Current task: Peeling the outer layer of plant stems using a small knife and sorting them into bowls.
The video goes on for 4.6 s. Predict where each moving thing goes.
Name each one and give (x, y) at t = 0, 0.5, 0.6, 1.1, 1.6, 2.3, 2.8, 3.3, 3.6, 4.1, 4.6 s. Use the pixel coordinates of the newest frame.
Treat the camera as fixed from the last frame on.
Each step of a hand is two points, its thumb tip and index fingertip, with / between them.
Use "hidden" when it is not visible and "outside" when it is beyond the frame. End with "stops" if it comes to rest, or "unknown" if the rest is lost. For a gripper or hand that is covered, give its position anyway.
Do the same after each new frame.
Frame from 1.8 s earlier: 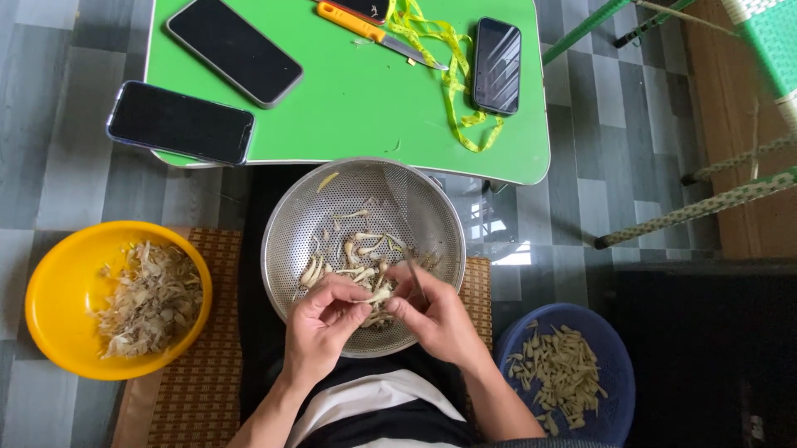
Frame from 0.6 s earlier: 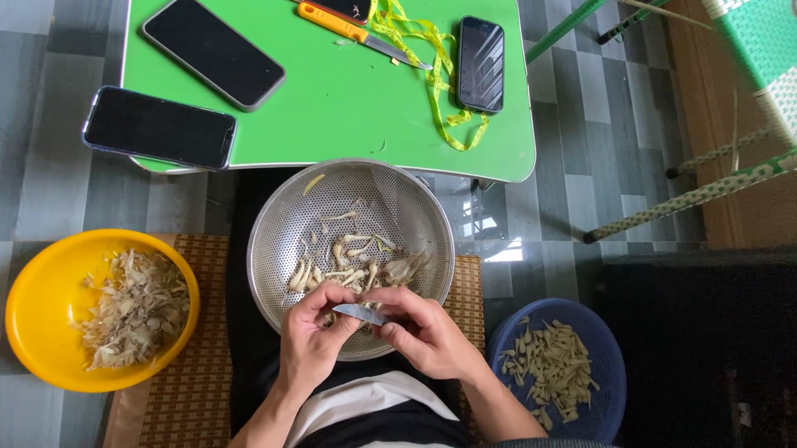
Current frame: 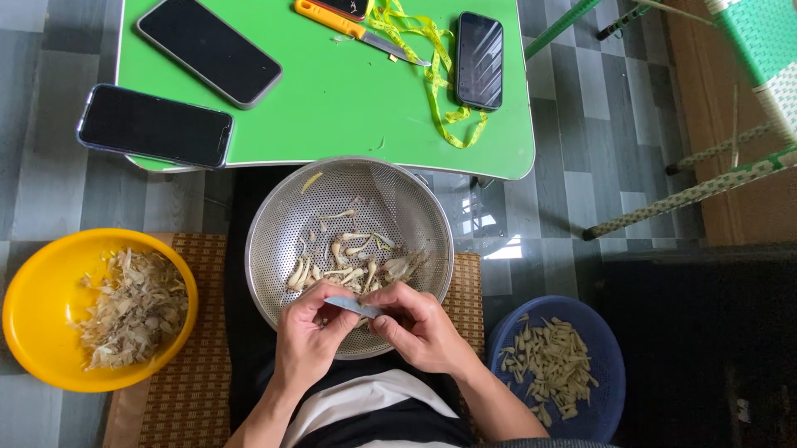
small yellow-handled knife: (371, 312) (401, 276) (396, 290) (399, 318) (403, 311) (415, 314) (416, 312) (413, 316) (414, 314) stops
pale bulb with stem: (351, 311) (359, 305) (360, 305) (367, 311) (372, 306) (368, 328) (385, 326) (377, 327) (371, 326) (380, 333) (369, 334)
left hand: (363, 312)/(358, 316) (357, 307)/(364, 299) (358, 307)/(364, 301) (364, 314)/(362, 311) (371, 323)/(371, 316) (359, 334)/(352, 340) (347, 335)/(345, 346) (372, 326)/(374, 315) (370, 329)/(371, 328) (369, 327)/(373, 330) (365, 338)/(357, 339)
right hand: (375, 319)/(367, 310) (405, 287)/(391, 269) (402, 299)/(392, 263) (365, 320)/(373, 314) (379, 312)/(389, 317) (373, 330)/(379, 328) (388, 320)/(383, 319) (383, 324)/(381, 321) (377, 328)/(380, 325) (382, 322)/(383, 324) (374, 331)/(374, 331)

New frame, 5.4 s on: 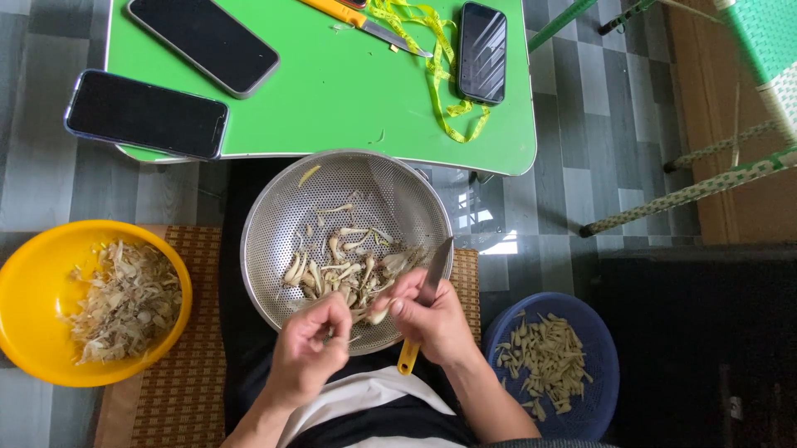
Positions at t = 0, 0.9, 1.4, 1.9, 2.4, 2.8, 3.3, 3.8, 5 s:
left hand: (345, 339)/(332, 349) (368, 305)/(373, 313) (369, 313)/(367, 321) (364, 316)/(363, 318) (371, 314)/(364, 318) (374, 315)/(368, 324) (363, 309)/(353, 319) (362, 303)/(380, 297) (369, 312)/(366, 320)
right hand: (389, 303)/(392, 302) (376, 308)/(372, 304) (375, 304)/(374, 304) (373, 312)/(371, 310) (372, 317)/(375, 307) (372, 320)/(372, 308) (376, 310)/(376, 307) (384, 311)/(382, 310) (381, 317)/(385, 313)

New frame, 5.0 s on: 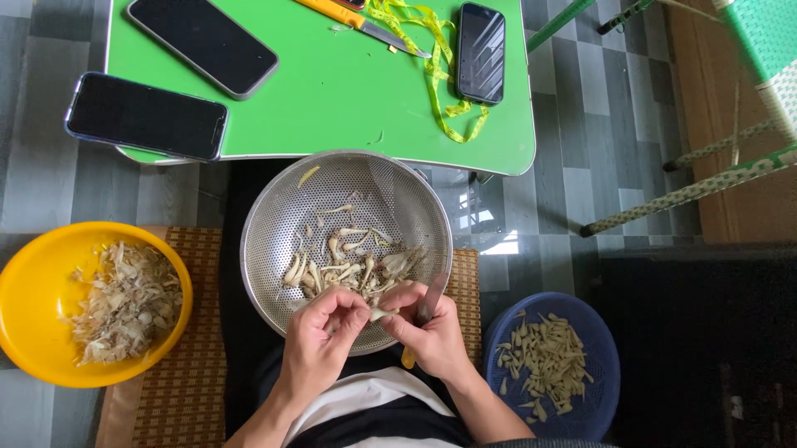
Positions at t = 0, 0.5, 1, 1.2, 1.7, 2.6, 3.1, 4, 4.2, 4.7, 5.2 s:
small yellow-handled knife: (425, 310) (431, 306) (435, 301) (436, 299) (441, 294) (379, 309) (377, 311) (382, 296) (370, 311) (373, 307) (366, 301)
pale bulb with stem: (379, 314) (395, 300) (549, 349) hidden hidden hidden hidden hidden hidden hidden hidden
pale bulb with stem: (350, 230) (350, 230) (350, 230) (354, 239) (365, 262) (368, 294) (355, 296) (344, 290) (353, 290) stops
left hand: (368, 312)/(365, 320) (348, 296)/(341, 301) (335, 277)/(322, 274) (344, 248)/(353, 232) (368, 280)/(369, 267) (360, 302)/(359, 294) (358, 302)/(353, 309) (335, 291)/(327, 294) (338, 293)/(336, 284) (353, 304)/(353, 297) (355, 298)/(350, 301)
right hand: (381, 317)/(384, 313) (397, 306)/(397, 300) (560, 348)/(559, 334) (537, 320)/(531, 303) (418, 297)/(396, 274) (383, 313)/(364, 286) (378, 315)/(359, 296) (388, 304)/(379, 269) (374, 321)/(362, 282) (377, 316)/(363, 290) (371, 308)/(364, 297)

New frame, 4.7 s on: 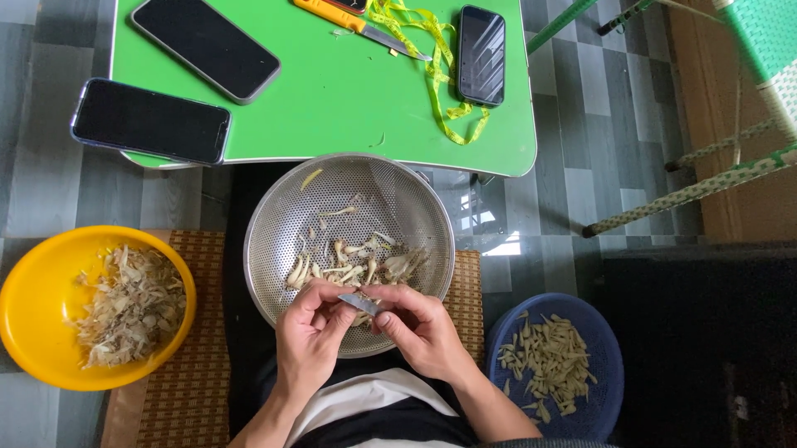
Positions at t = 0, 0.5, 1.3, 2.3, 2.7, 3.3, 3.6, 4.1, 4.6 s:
small yellow-handled knife: (375, 310) (368, 304) hidden (372, 320) (369, 314) (397, 284) (411, 307) (417, 320) (426, 315)
pale bulb with stem: (359, 295) (357, 294) (347, 291) (349, 305) (353, 302) (352, 305) (367, 310) (375, 318) (378, 324)
left hand: (355, 307)/(356, 300) (357, 301)/(352, 304) (348, 300)/(353, 293) (351, 318)/(351, 305) (355, 315)/(356, 311) (362, 315)/(362, 304) (367, 320)/(359, 319) (370, 319)/(371, 317) (371, 327)/(370, 330)
right hand: (379, 319)/(366, 293) (373, 311)/(366, 299) (390, 301)/(374, 273) (374, 328)/(362, 309) (373, 322)/(366, 307) (399, 297)/(397, 259) (372, 317)/(372, 307) (377, 323)/(381, 316) (381, 326)/(385, 322)

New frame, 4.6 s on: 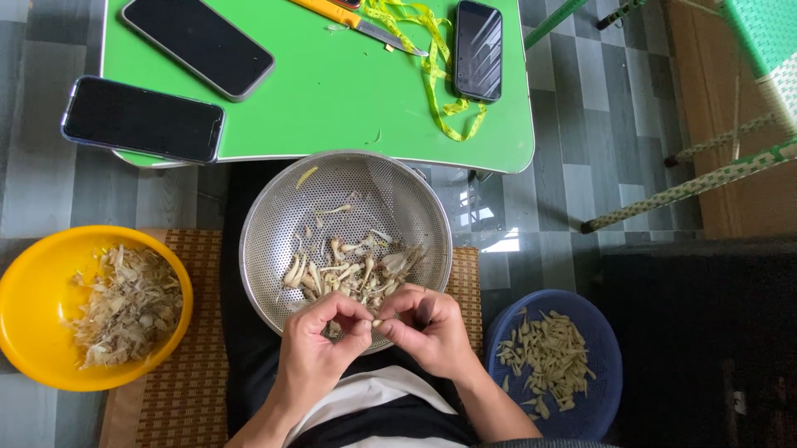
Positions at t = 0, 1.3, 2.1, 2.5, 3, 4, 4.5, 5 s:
small yellow-handled knife: (423, 314) (426, 314) (379, 328) (382, 328) (383, 327) (415, 312) (427, 307) (426, 310)
pale bulb with stem: (375, 322) (395, 321) (352, 299) (350, 302) (353, 302) (377, 314) stops
left hand: (367, 326)/(366, 328) (370, 313)/(372, 320) (344, 300)/(341, 295) (341, 302)/(334, 297) (351, 307)/(348, 300) (364, 309)/(364, 310) (357, 300)/(364, 297) (376, 319)/(373, 321)
right hand: (378, 325)/(381, 320) (404, 311)/(398, 310) (394, 323)/(373, 303) (389, 335)/(370, 314) (391, 329)/(370, 313) (370, 322)/(380, 320) (382, 312)/(385, 307) (382, 317)/(384, 311)

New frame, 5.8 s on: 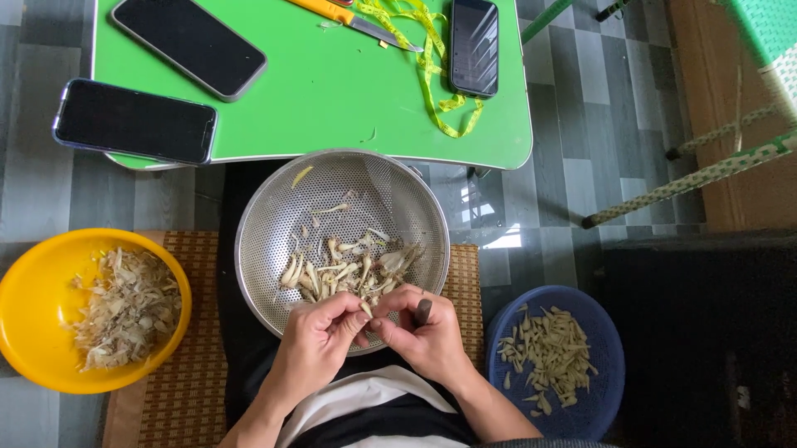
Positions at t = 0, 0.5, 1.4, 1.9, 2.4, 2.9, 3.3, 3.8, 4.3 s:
pale bulb with stem: (366, 309) (374, 304) (374, 305) (371, 311) (379, 306) (397, 307) (383, 312) stops
left hand: (370, 315)/(368, 327) (371, 314)/(371, 308) (372, 317)/(371, 313) (367, 323)/(364, 326) (374, 315)/(369, 312) (362, 320)/(357, 324) (373, 313)/(373, 301) (348, 302)/(355, 312) (379, 313)/(369, 319)
right hand: (371, 322)/(378, 318) (378, 315)/(382, 310) (380, 314)/(384, 312) (374, 321)/(375, 315) (382, 312)/(379, 303) (391, 310)/(391, 308) (393, 305)/(388, 305) (378, 317)/(376, 313) (371, 325)/(379, 328)

